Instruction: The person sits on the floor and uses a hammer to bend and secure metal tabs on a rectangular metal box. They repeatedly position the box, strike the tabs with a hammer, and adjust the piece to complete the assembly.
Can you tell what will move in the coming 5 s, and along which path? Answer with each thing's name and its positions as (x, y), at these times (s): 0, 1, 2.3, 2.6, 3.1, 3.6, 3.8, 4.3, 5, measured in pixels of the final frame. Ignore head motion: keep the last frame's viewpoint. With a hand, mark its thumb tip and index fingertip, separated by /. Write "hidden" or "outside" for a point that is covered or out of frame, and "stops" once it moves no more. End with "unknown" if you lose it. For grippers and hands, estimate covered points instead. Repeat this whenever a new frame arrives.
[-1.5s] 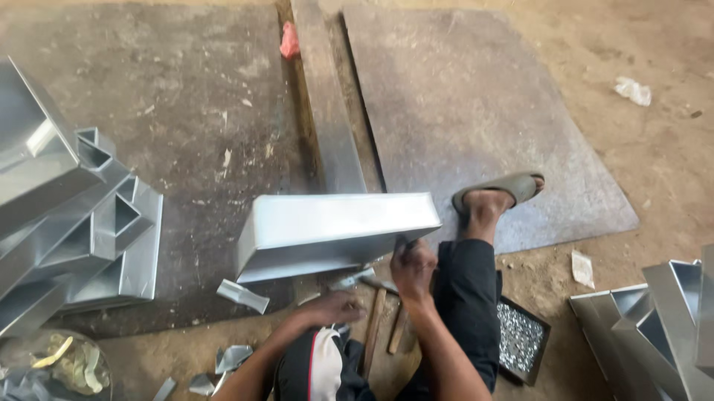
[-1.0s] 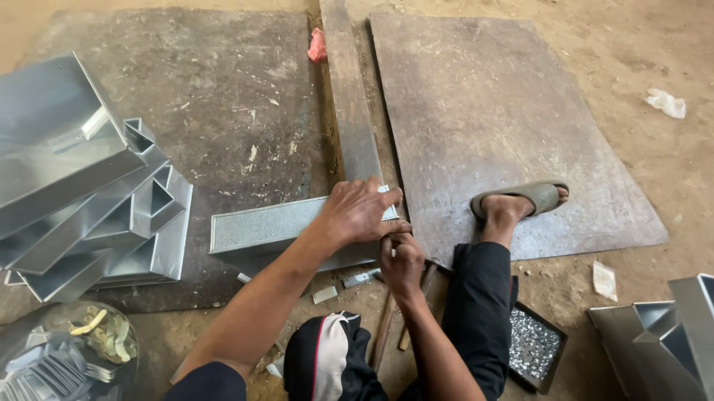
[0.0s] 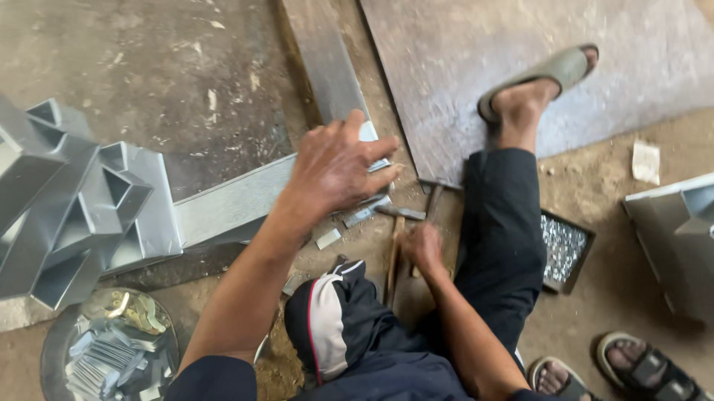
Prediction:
rectangular sheet-metal box: (262, 206) (362, 159) (275, 212) (263, 217) (282, 201) (284, 203) (288, 199) (287, 196) (273, 202)
hammer with light wooden handle: (395, 245) (444, 192) (398, 268) (398, 268) (396, 244) (385, 242) stops
left hand: (396, 174)/(390, 151) (446, 159)/(437, 141) (409, 179)/(406, 158) (396, 179)/(390, 161) (391, 177)/(393, 157) (386, 180)/(386, 171) (385, 174)/(385, 171) (384, 168)/(388, 156) (388, 178)/(382, 159)
right hand: (384, 227)/(403, 231) (455, 194)/(451, 216) (387, 183)/(384, 175) (379, 185)/(379, 180) (379, 260)/(394, 242) (394, 250)/(397, 271) (391, 241)/(395, 264) (385, 240)/(393, 262) (399, 252)/(405, 258)

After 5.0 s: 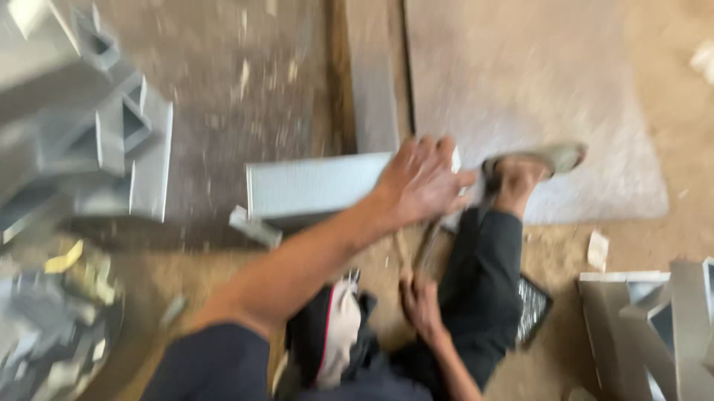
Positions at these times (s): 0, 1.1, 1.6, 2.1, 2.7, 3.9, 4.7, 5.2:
rectangular sheet-metal box: (340, 189) (341, 197) (340, 192) (344, 190) (347, 186) (374, 174) (340, 175) (339, 189)
hammer with light wooden handle: (403, 254) (415, 245) (410, 248) (420, 265) (392, 260) (389, 272) stops
small pointed metal corner piece: hidden hidden hidden hidden hidden (247, 264) (407, 220) (423, 199)
left hand: (468, 198)/(461, 180) (470, 182)/(462, 174) (467, 177)/(460, 169) (459, 177)/(459, 169) (462, 172)/(465, 157) (241, 267)/(238, 258) (384, 194)/(394, 183) (434, 182)/(441, 183)
right hand: (410, 272)/(411, 279) (412, 268)/(411, 284) (410, 276)/(407, 289) (415, 290)/(410, 294) (392, 276)/(391, 293) (439, 198)/(442, 177) (425, 187)/(420, 171) (420, 182)/(427, 163)

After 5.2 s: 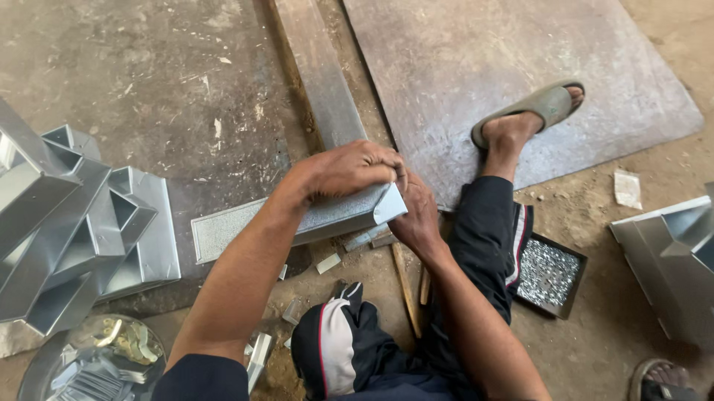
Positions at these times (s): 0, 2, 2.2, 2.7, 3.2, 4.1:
rectangular sheet-metal box: (301, 221) (309, 227) (309, 224) (334, 219) (290, 230) (319, 211)
small pointed metal corner piece: (389, 205) (397, 171) (399, 170) (442, 179) hidden hidden
left hand: (388, 187)/(399, 184) (176, 272)/(93, 258) (278, 274)/(218, 245) (254, 245)/(222, 202) (357, 201)/(374, 162) (452, 194)/(448, 170)
right hand: (384, 188)/(387, 166) (414, 182)/(434, 199) (413, 181)/(426, 196) (444, 187)/(449, 173) (393, 209)/(390, 197) (397, 206)/(403, 194)

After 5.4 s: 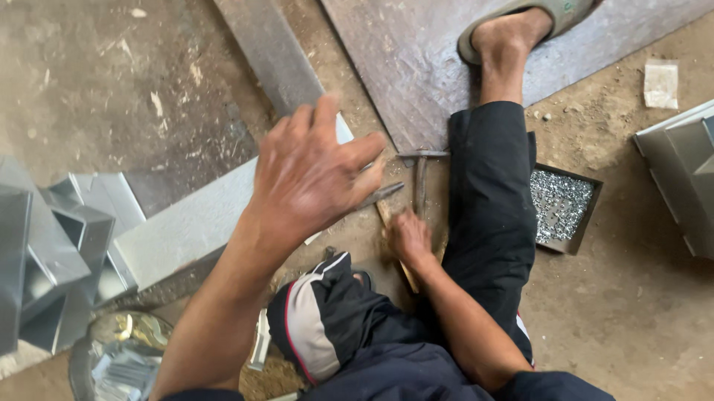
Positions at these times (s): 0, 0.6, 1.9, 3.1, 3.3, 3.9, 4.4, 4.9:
rectangular sheet-metal box: (229, 223) (241, 207) (250, 205) (255, 200) (247, 202) (229, 225) (225, 226) (242, 213)
hammer with light wooden handle: (386, 221) (354, 246) (360, 238) (368, 258) (363, 241) (376, 277) stops
left hand: (379, 167)/(371, 146) (369, 160)/(374, 149) (363, 164)/(353, 174) (363, 160)/(353, 172) (361, 173)/(352, 178) (368, 187)/(372, 139) (209, 264)/(168, 241) (236, 223)/(207, 215)
right hand: (384, 224)/(391, 221) (382, 244)/(391, 260) (377, 228)/(395, 239) (371, 242)/(382, 250) (370, 227)/(380, 235) (378, 208)/(386, 195) (357, 199)/(355, 192) (358, 200)/(356, 200)

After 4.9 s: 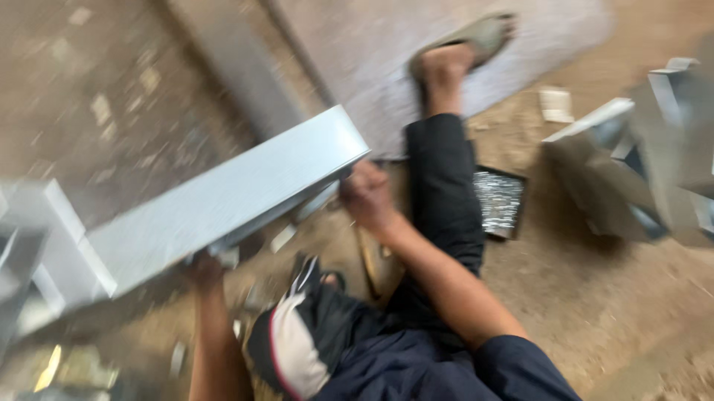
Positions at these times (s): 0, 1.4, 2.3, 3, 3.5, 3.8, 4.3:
rectangular sheet-metal box: (229, 200) (328, 102) (348, 108) (352, 105) (351, 108) (352, 114) (356, 120)
hammer with light wooden handle: (367, 256) hidden (353, 216) (347, 213) (357, 208) (362, 210) (348, 209)
left hand: (213, 218)/(176, 212) (382, 124)/(347, 63) (392, 116)/(345, 66) (402, 115)/(350, 66) (403, 117)/(355, 70) (382, 96)/(356, 71) (375, 86)/(357, 81)
right hand: (343, 187)/(343, 185) (279, 192)/(293, 179) (369, 226)/(373, 244) (364, 219)/(369, 233) (373, 212)/(374, 239) (376, 218)/(380, 241) (368, 222)/(374, 234)

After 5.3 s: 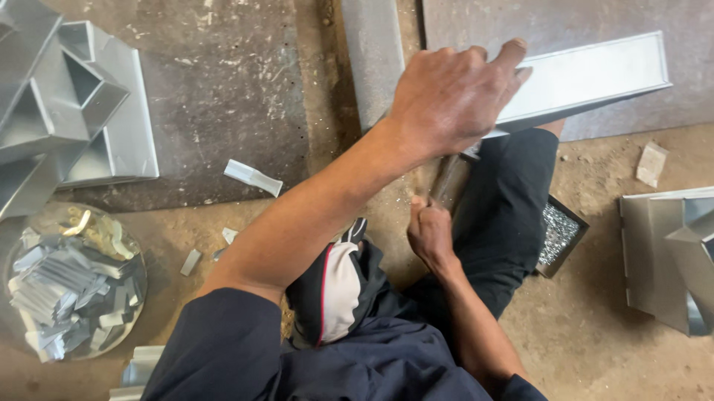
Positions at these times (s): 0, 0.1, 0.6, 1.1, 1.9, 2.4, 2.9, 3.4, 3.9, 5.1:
rectangular sheet-metal box: (547, 87) (553, 91) (553, 128) (416, 130) (369, 43) (364, 54) (364, 54) (349, 55) (332, 74) (333, 76)
hammer with light wooden handle: (424, 189) (416, 184) (390, 194) stops
small rectangular metal tab: hidden hidden (326, 187) (326, 187) (326, 187) (327, 178) (359, 210) (367, 172) (353, 159) (350, 160)
left hand: (529, 76)/(512, 52) (532, 89)/(512, 50) (408, 152)/(444, 74) (285, 104)/(270, 77) (307, 84)/(291, 65) (324, 191)/(321, 178) (347, 188)/(337, 166) (316, 92)/(301, 83) (309, 113)/(293, 108) (309, 116)/(293, 109)
right hand: (415, 193)/(419, 215) (415, 197)/(418, 223) (510, 179)/(492, 165) (574, 148)/(531, 108) (448, 102)/(453, 84) (365, 215)/(367, 208) (358, 217)/(357, 206) (361, 175)/(369, 165) (348, 158)/(361, 150) (338, 153)/(351, 139)

